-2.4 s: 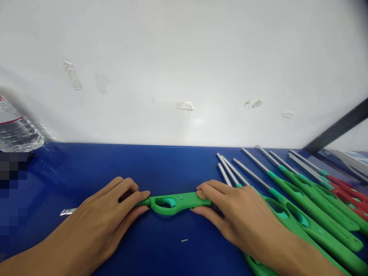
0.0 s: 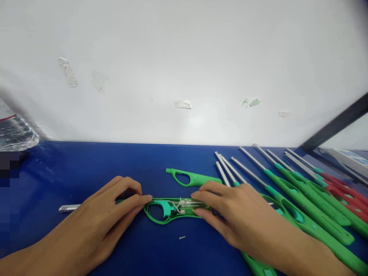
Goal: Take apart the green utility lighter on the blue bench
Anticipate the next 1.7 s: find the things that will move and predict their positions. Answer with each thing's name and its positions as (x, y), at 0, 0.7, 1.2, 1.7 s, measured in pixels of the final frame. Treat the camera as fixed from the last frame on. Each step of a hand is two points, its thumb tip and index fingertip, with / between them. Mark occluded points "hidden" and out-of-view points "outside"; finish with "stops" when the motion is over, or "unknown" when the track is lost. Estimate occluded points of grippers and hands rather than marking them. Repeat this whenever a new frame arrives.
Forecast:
green utility lighter body: (178, 210) (171, 219) (171, 215) (172, 212)
teal plastic trigger: (165, 208) (165, 208) (154, 213) (159, 232)
left hand: (142, 218)/(150, 197) (141, 208)/(146, 208) (135, 204)/(140, 205) (135, 213)/(148, 226)
right hand: (197, 207)/(196, 207) (190, 217)/(192, 220) (192, 214)/(187, 214) (194, 210)/(187, 208)

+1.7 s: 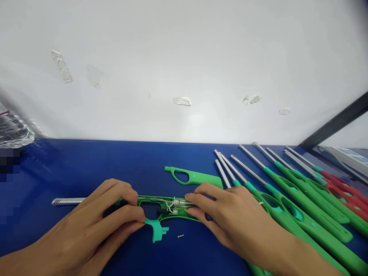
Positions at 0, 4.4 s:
left hand: (131, 210)/(145, 224) (121, 198)/(146, 186)
right hand: (192, 207)/(185, 205) (184, 219)/(183, 215)

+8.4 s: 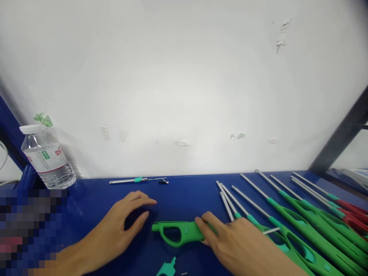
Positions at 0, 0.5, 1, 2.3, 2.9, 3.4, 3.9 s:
green utility lighter body: (187, 232) (186, 232) (196, 216) (190, 185) stops
green lighter casing half: (187, 231) (186, 231) (196, 215) (190, 183) stops
green utility lighter: hidden hidden (252, 271) (253, 245) (138, 241) (143, 217) (146, 221)
small red-handled screwdriver: hidden hidden hidden hidden hidden (207, 182) (206, 202)
left hand: (144, 211)/(151, 200) (154, 228)/(166, 217) (151, 227)/(162, 212) (148, 226)/(161, 212) unknown
right hand: (200, 238)/(195, 217) (205, 238)/(195, 219) (214, 224)/(206, 211) (228, 185)/(240, 206) (123, 213)/(140, 223) (188, 172)/(182, 175) (205, 193)/(202, 187)

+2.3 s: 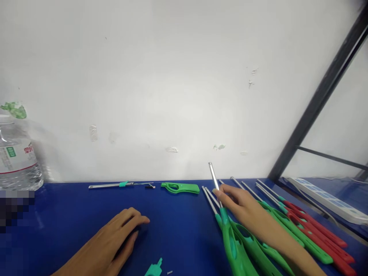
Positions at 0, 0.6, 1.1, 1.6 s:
green utility lighter: (230, 238) (133, 241) (130, 222) (133, 226)
small red-handled screwdriver: hidden hidden (196, 185) (195, 202)
right hand: (212, 188)/(221, 207) (116, 215)/(135, 224) (181, 175)/(174, 179) (194, 194)/(192, 189)

